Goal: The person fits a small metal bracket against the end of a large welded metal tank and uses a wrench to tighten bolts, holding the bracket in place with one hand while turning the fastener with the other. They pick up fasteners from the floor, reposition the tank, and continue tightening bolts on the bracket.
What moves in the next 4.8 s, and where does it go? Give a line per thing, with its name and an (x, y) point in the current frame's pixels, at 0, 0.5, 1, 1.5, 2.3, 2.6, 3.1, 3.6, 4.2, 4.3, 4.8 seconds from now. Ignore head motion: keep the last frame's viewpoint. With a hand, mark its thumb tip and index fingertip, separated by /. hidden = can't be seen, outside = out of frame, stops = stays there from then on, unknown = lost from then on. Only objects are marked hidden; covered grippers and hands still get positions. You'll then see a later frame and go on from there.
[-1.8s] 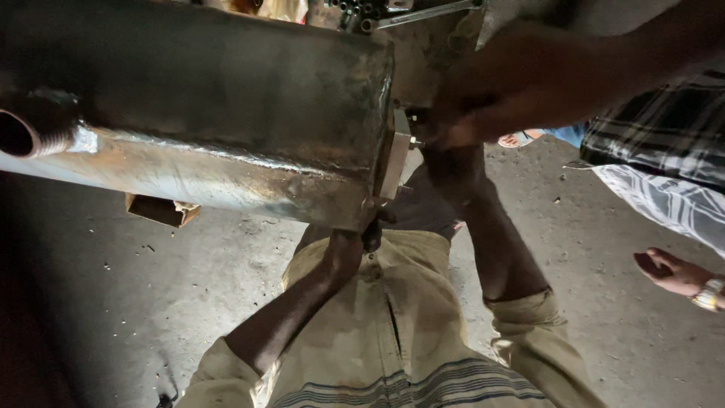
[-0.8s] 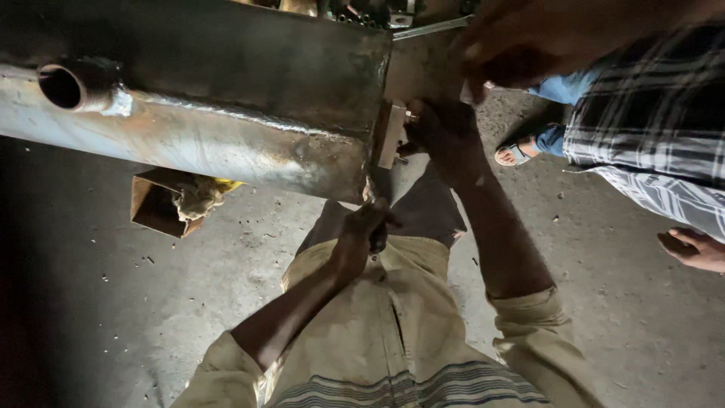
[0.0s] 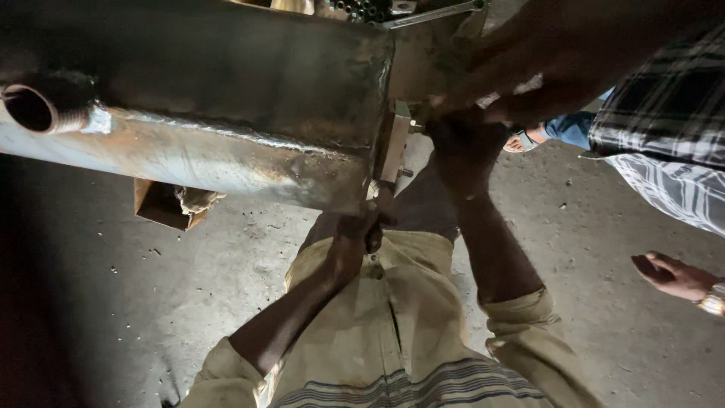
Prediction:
left hand: (371, 205)/(391, 227) (371, 204)/(390, 224) (371, 206)/(386, 226) (368, 205)/(385, 226) (370, 203)/(386, 226) (375, 200)/(391, 222) (369, 201)/(388, 223) (366, 204)/(383, 221) stops
right hand: (427, 116)/(437, 108) (419, 125)/(435, 103) (414, 124)/(421, 109) (413, 118)/(419, 108) (409, 111)/(402, 104) (419, 88)/(401, 100) (408, 119)/(403, 106) (413, 118)/(407, 104) (413, 128)/(410, 112) (414, 126)/(410, 110) (416, 115)/(422, 98)

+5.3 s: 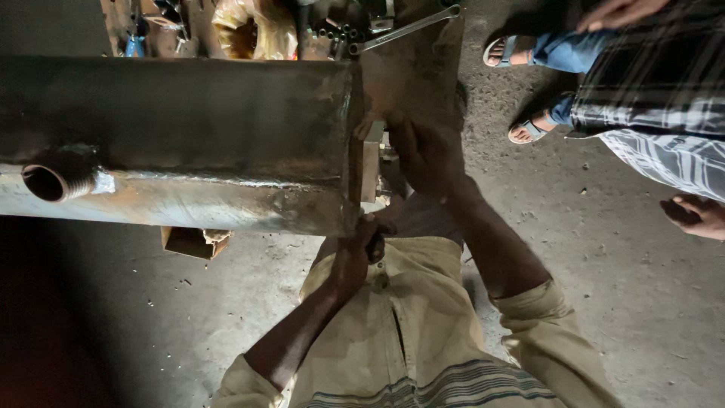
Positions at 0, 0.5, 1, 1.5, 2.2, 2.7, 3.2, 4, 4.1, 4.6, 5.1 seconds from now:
small steel wrench: hidden hidden hidden hidden (445, 143) (425, 117) (407, 117) (403, 118) (400, 121) hidden hidden
left hand: (370, 218)/(391, 235) (371, 215)/(391, 234) (374, 213)/(393, 232) (383, 202)/(387, 199) (430, 171)/(419, 140) (408, 149)/(400, 136) (415, 146)/(417, 142) (411, 147)/(407, 139) (414, 147)/(412, 143) (402, 172)/(405, 167) (435, 146)/(442, 141)
right hand: (392, 116)/(390, 134) (426, 96)/(404, 106) (398, 120)/(396, 110) (434, 117)/(413, 112) (472, 135)/(468, 142) (444, 92)/(435, 91) (426, 95)/(417, 99) (416, 110)/(412, 100) (400, 117)/(399, 106) (399, 138)/(395, 119) (410, 198)/(414, 160)

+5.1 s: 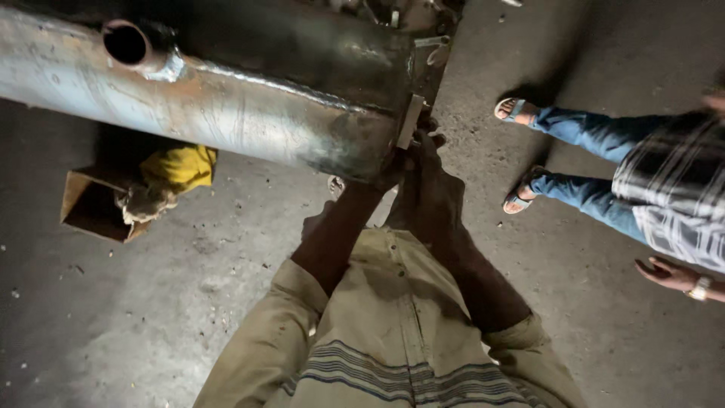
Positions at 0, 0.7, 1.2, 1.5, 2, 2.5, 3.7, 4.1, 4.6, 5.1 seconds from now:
small steel wrench: hidden hidden hidden hidden hidden (411, 138) (393, 134) (410, 80) hidden hidden
left hand: (419, 137)/(424, 135) (416, 140)/(421, 133) (382, 159)/(386, 151) (383, 148)/(389, 140) (412, 149)/(420, 141) (412, 152)/(420, 142) (391, 138)/(398, 122) (391, 152)/(392, 137) (379, 132)/(387, 120) (401, 134)/(392, 109)
right hand: (410, 163)/(421, 128) (456, 11)/outside (374, 67)/(358, 57) (388, 156)/(391, 129) (403, 160)/(408, 136) (413, 160)/(417, 141) (393, 154)/(389, 135) (469, 70)/(469, 53) (458, 82)/(459, 63) (430, 117)/(396, 141)

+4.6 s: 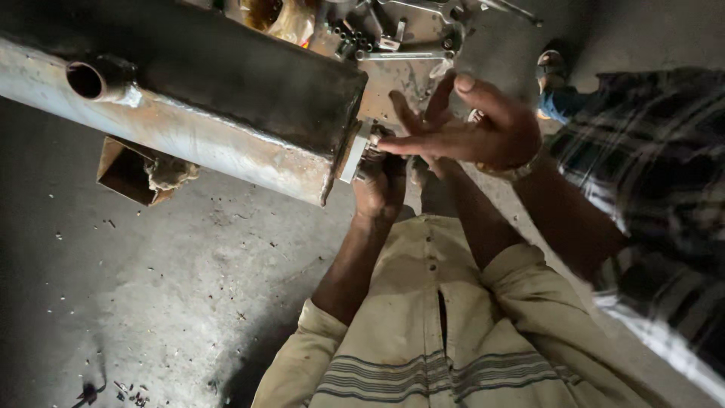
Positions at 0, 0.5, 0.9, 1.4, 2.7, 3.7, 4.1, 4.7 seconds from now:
small steel wrench: hidden hidden hidden hidden hidden (379, 167) (394, 179) (414, 116)
left hand: (369, 146)/(380, 134) (396, 148)/(391, 121) (380, 147)/(390, 149) (398, 140)/(409, 123) (365, 157)/(364, 139) (370, 162)/(393, 144) (377, 160)/(393, 137) (391, 145)/(389, 144)
right hand: (426, 121)/(413, 111) (412, 143)/(372, 164) (379, 155)/(375, 164) (391, 174)/(392, 155) (371, 185)/(374, 154) (375, 205)/(369, 195) (399, 221)/(393, 220) (403, 141)/(396, 132)

